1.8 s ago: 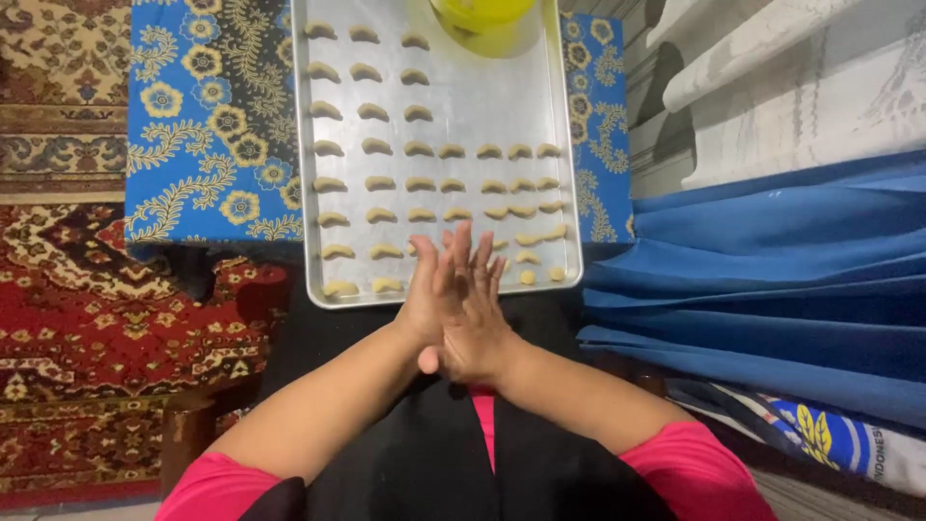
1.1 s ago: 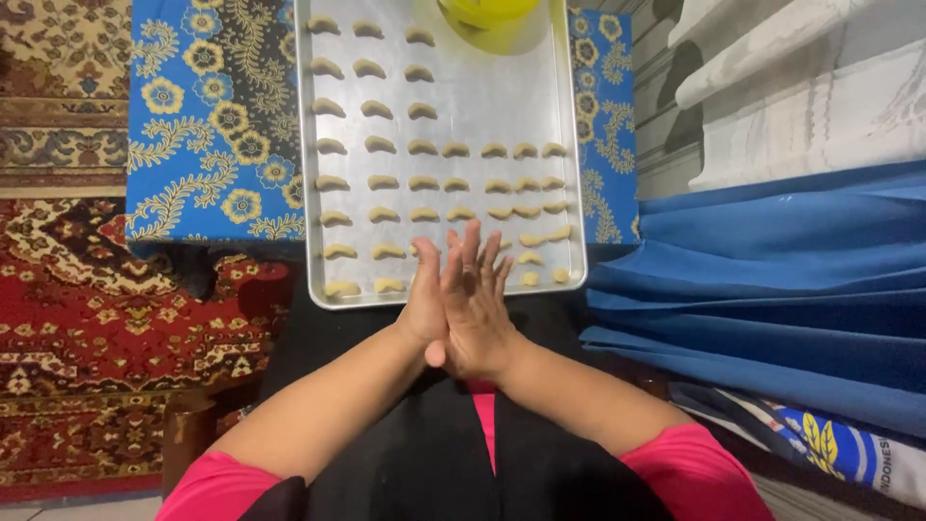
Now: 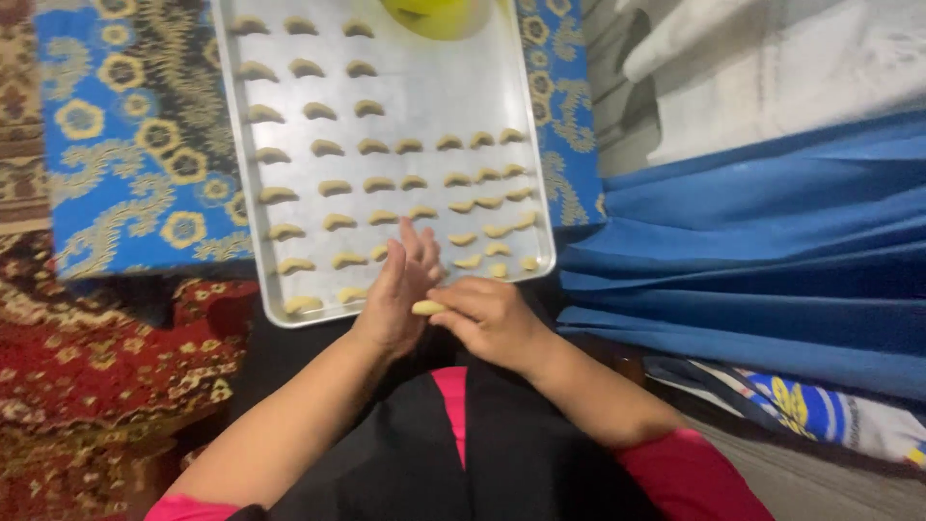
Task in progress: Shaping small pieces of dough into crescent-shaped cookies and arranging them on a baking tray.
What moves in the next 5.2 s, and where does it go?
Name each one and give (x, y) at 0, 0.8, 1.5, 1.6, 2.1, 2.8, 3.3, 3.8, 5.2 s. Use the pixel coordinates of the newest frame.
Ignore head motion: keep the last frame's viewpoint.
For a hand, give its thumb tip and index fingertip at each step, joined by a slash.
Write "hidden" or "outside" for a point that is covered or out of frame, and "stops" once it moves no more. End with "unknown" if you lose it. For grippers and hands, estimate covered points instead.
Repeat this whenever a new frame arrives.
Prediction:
crescent-shaped dough piece: (428, 307) (542, 238) (529, 238) (530, 237) (522, 241) stops
left hand: (382, 239)/(399, 215) (392, 227)/(391, 217) (407, 235)/(404, 225) (407, 235)/(404, 225) (407, 237)/(404, 226) (389, 246)/(440, 256) (381, 241)/(420, 216) (406, 249)/(437, 252) (431, 254)/(460, 258)
right hand: (431, 319)/(428, 300) (544, 247)/(546, 234) (531, 246)/(533, 236) (531, 249)/(533, 236) (496, 271)/(512, 275) (388, 277)/(406, 204) (377, 329)/(411, 225) (382, 301)/(413, 191) (407, 261)/(447, 188)

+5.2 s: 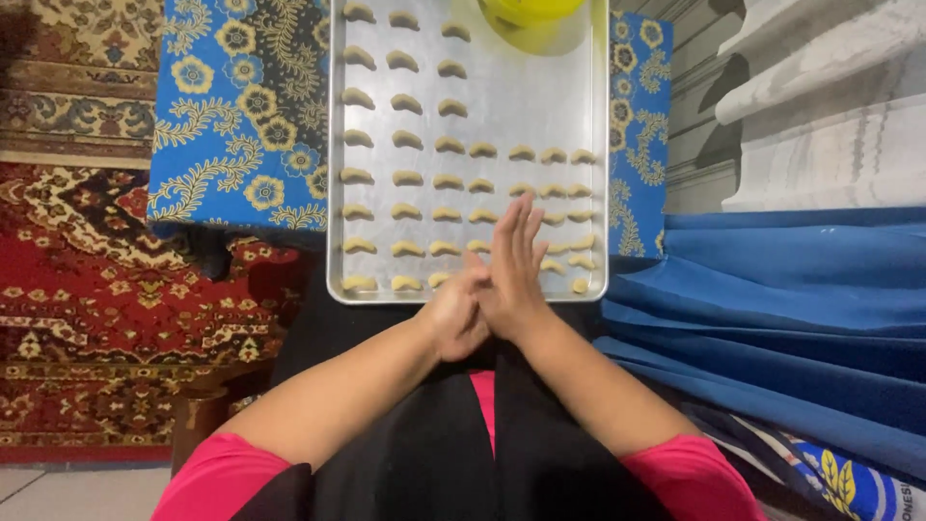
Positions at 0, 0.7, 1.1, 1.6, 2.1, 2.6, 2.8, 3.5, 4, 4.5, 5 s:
left hand: (487, 262)/(514, 270) (428, 238)/(508, 260) (415, 230)/(500, 217) (427, 238)/(496, 270) (437, 240)/(518, 271) (443, 219)/(496, 207) (432, 225)/(511, 249) (436, 223)/(504, 227) (430, 231)/(518, 252) (411, 239)/(459, 238) (445, 234)/(471, 237)
right hand: (463, 265)/(515, 201) (455, 286)/(495, 225) (440, 307)/(494, 230) (480, 262)/(519, 201) (444, 283)/(506, 200) (436, 351)/(477, 228) (448, 283)/(508, 210) (431, 345)/(486, 239) (461, 292)/(512, 201) (450, 317)/(462, 271) (475, 293)/(482, 271)

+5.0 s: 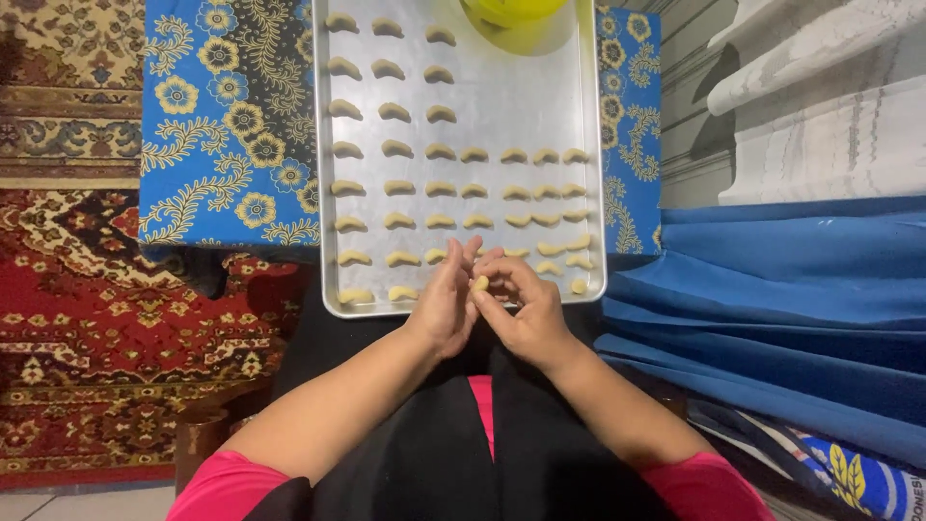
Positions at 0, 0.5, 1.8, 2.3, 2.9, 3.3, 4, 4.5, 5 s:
small dough piece: (482, 282) (470, 293) (554, 260) (552, 282) stops
left hand: (443, 234)/(471, 236) (436, 237)/(469, 237) (414, 234)/(423, 223) (366, 237)/(380, 220) (377, 239)/(389, 228) (382, 240)/(391, 232) stops
right hand: (475, 294)/(482, 271) (465, 301)/(469, 280) (552, 274)/(559, 260) (545, 287)/(556, 283) (566, 287)/(568, 279) (548, 290)/(553, 280) (564, 285)/(568, 282) (557, 290)/(560, 283) (558, 282)/(564, 278)

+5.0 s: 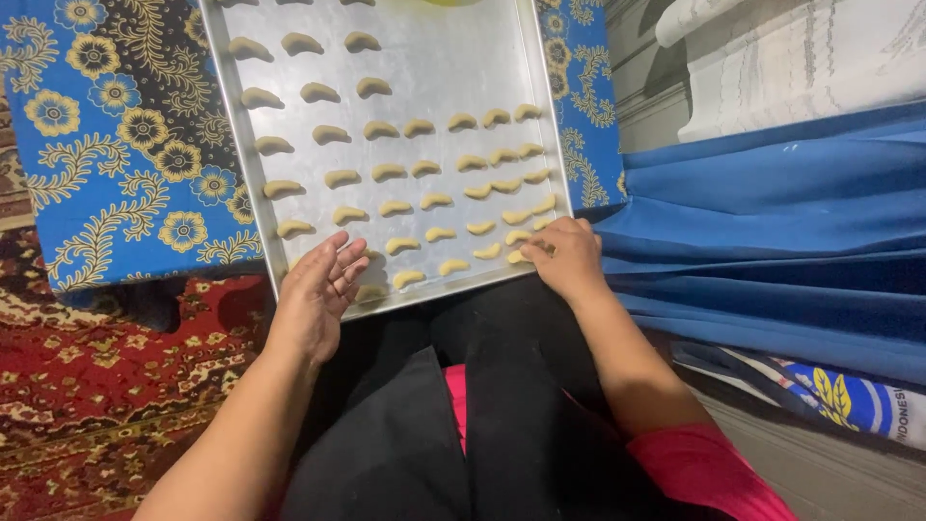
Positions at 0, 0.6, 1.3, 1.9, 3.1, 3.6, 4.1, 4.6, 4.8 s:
crescent-shaped dough piece: (518, 236) (512, 244) (498, 252) (491, 254) (514, 238) stops
right hand: (525, 250)/(530, 245) (518, 245)/(516, 235) (494, 262)/(514, 241) (488, 266)/(497, 255) (521, 248)/(510, 214) (571, 213)/(569, 205) (551, 233)/(553, 219) (555, 229)/(550, 224) (532, 246)/(547, 238)

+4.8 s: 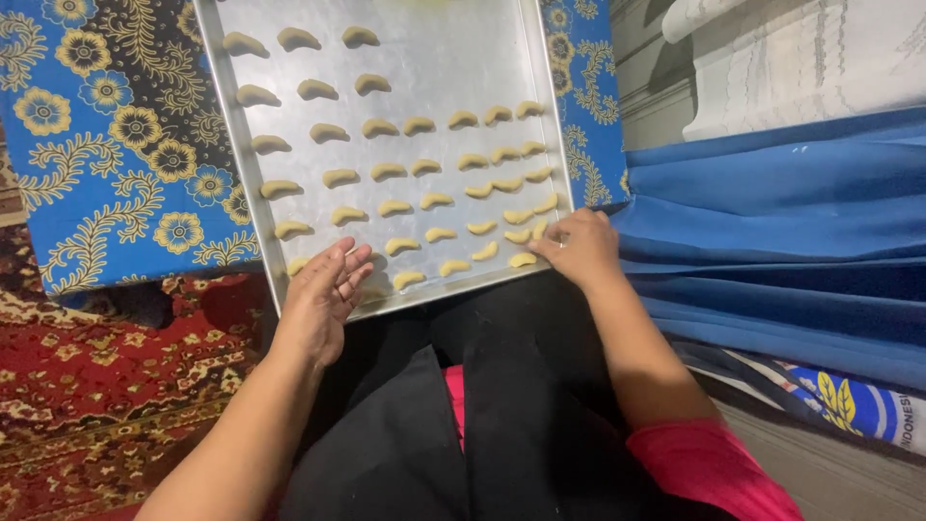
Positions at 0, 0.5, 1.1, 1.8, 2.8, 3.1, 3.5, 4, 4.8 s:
right hand: (534, 246)/(550, 238) (554, 233)/(557, 223) (554, 227)/(552, 222) (553, 234)/(550, 225) (523, 267)/(528, 259) (529, 263)/(524, 255) (533, 261)/(528, 249) (529, 261)/(535, 248) (520, 257)/(524, 251)

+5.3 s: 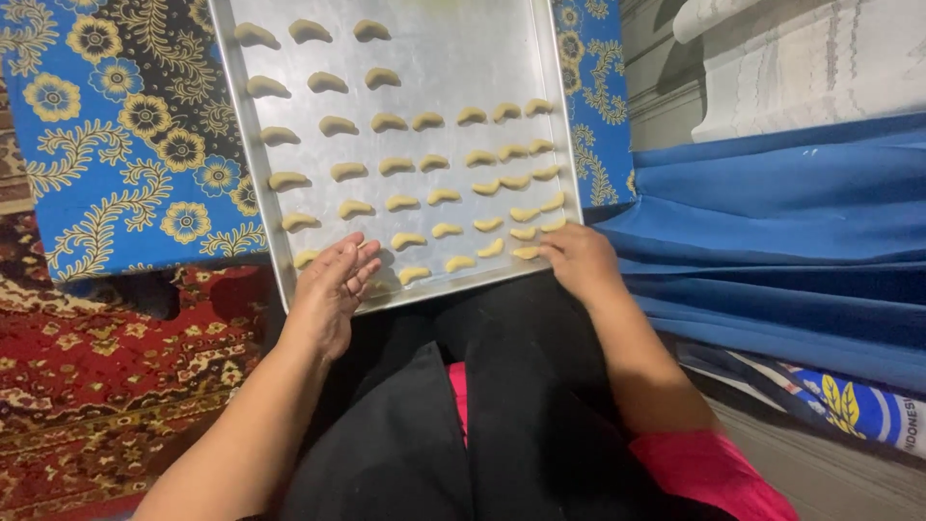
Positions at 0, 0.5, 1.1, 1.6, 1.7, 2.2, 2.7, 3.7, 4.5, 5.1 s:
left hand: (349, 246)/(356, 236) (349, 248)/(357, 238) (349, 246)/(357, 238) (345, 241)/(354, 233) (343, 239)/(352, 230) (342, 231)/(349, 222) (325, 231)/(326, 221) (330, 256)/(331, 251) (347, 259)/(350, 254) (353, 263)/(355, 258)
right hand: (539, 248)/(540, 240) (548, 254)/(547, 250) (511, 254)/(506, 243) (495, 263)/(493, 248) (497, 262)/(494, 249) (497, 266)/(496, 238) (560, 207)/(576, 187) (558, 203)/(568, 202) (556, 203)/(563, 197) (556, 200)/(564, 196)

